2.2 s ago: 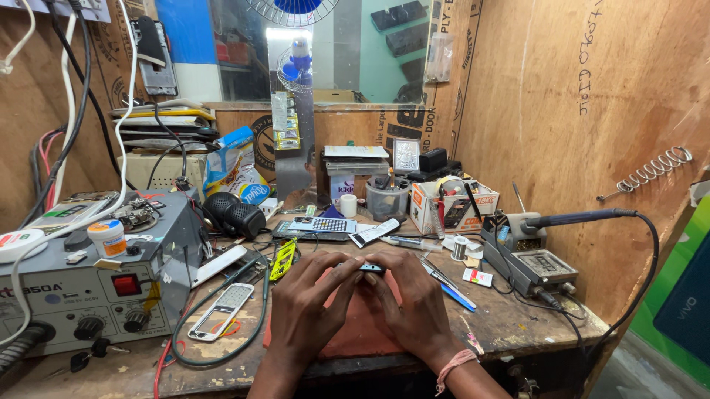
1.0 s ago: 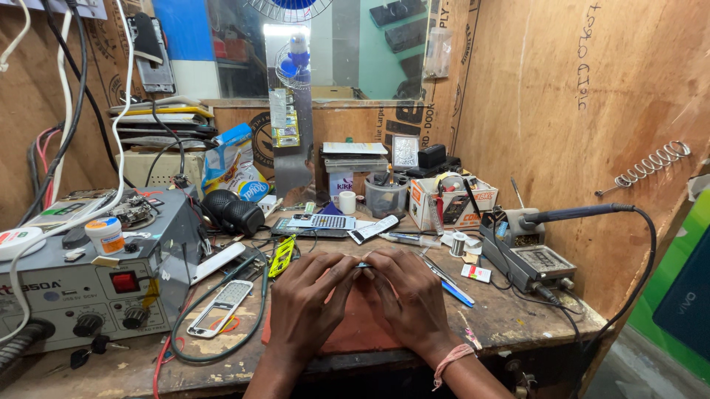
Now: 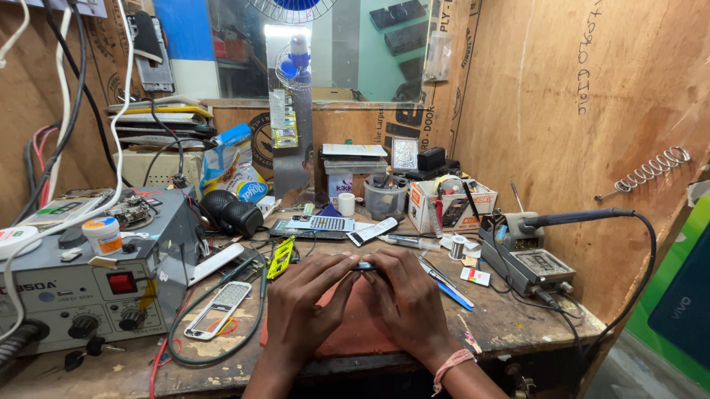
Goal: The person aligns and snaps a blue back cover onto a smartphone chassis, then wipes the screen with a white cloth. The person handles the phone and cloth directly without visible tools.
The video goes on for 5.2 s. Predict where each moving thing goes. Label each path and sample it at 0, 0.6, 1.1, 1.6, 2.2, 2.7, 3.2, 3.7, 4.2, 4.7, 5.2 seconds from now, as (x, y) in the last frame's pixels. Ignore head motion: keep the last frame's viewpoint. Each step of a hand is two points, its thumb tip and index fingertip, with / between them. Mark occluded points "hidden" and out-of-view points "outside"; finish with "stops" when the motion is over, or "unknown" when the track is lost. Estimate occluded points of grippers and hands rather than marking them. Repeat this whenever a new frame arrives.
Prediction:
smartphone with blue back cover: (363, 267) (360, 269) (361, 270) (363, 267) (359, 267) (359, 270) (355, 270) (354, 274) stops
left hand: (353, 276)/(356, 257) (354, 278)/(358, 259) (352, 277)/(355, 260) (353, 274)/(353, 259) (349, 275)/(349, 256) (352, 278)/(349, 264) (349, 279)/(347, 265) (351, 282)/(345, 275) (351, 285)/(344, 270) (347, 279)/(349, 262) (347, 279)/(345, 269)
right hand: (370, 275)/(372, 256) (368, 279)/(368, 259) (368, 279)/(367, 259) (367, 275)/(373, 257) (367, 283)/(362, 258) (363, 281)/(363, 260) (364, 285)/(358, 262) stops

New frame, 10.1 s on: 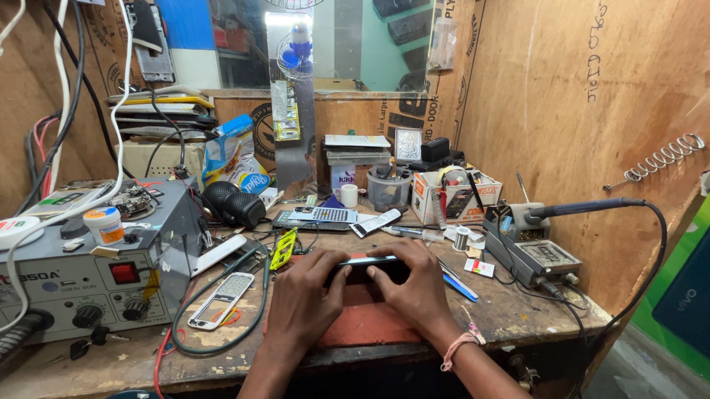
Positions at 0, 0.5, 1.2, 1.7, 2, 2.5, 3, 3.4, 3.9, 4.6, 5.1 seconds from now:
smartphone with blue back cover: (358, 270) (357, 273) (357, 273) (356, 273) (353, 272) (348, 274) (349, 271) (350, 267) (358, 244) (360, 245) (360, 252)
left hand: (346, 269)/(344, 258) (353, 274)/(353, 259) (351, 273)/(349, 257) (348, 276)/(344, 258) (337, 271)/(334, 254) (347, 273)/(341, 258) (345, 269)/(345, 252) (344, 276)/(335, 250) (353, 249)/(347, 243) (362, 236)/(362, 240) (359, 238)/(358, 285)
right hand: (371, 271)/(374, 254) (363, 276)/(363, 260) (364, 273)/(365, 256) (362, 275)/(366, 261) (366, 271)/(371, 259) (360, 274)/(354, 261) (367, 277)/(352, 252) (363, 270)/(360, 255) (372, 258)/(373, 241) (371, 261)/(374, 240) (371, 272)/(369, 246)

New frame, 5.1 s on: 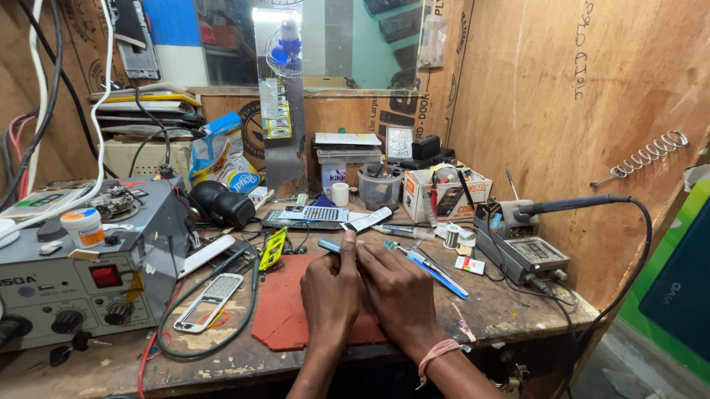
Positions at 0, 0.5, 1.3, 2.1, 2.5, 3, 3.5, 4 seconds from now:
smartphone with blue back cover: (351, 252) (349, 252) (347, 254) (356, 266) (353, 265) (350, 265) stops
left hand: (350, 237)/(349, 285) (342, 242)/(348, 275) (321, 238)/(316, 255) (323, 269)/(307, 248) (363, 262)/(353, 250) (361, 258)/(359, 248) stops
right hand: (362, 271)/(359, 245) (357, 275)/(354, 252) (360, 267)/(358, 249) (377, 259)/(380, 248) (379, 262)/(377, 249) (372, 259)/(371, 246) (371, 256)/(371, 239) (381, 254)/(378, 242)

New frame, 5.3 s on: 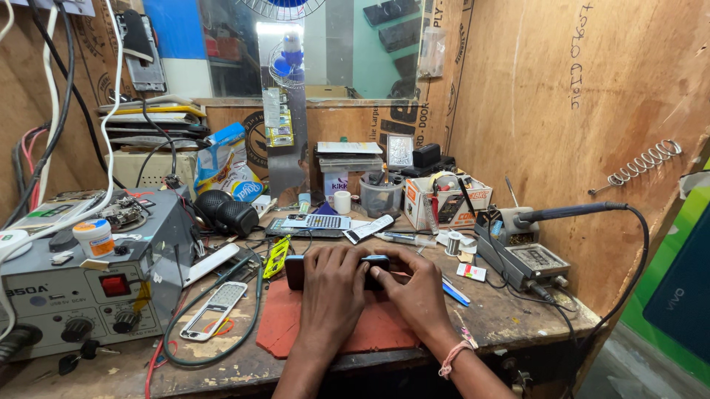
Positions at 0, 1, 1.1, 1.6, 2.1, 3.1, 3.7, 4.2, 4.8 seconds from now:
smartphone with blue back cover: (337, 273) (333, 272) (333, 272) (333, 273) (333, 272) (379, 253) (374, 255) stops
left hand: (367, 264)/(363, 252) (363, 264)/(363, 247) (363, 265)/(368, 249) (363, 265)/(365, 251) (333, 252)/(327, 278) (360, 265)/(360, 243) (362, 264)/(363, 244) (360, 265)/(360, 245) (358, 261)/(356, 243)
right hand: (376, 272)/(376, 251) (375, 268)/(376, 251) (375, 267)/(374, 251) (372, 266)/(376, 262) (366, 280)/(377, 273) (376, 261)/(388, 238) (375, 262)/(376, 242) (374, 264)/(376, 245) (379, 262)/(382, 241)

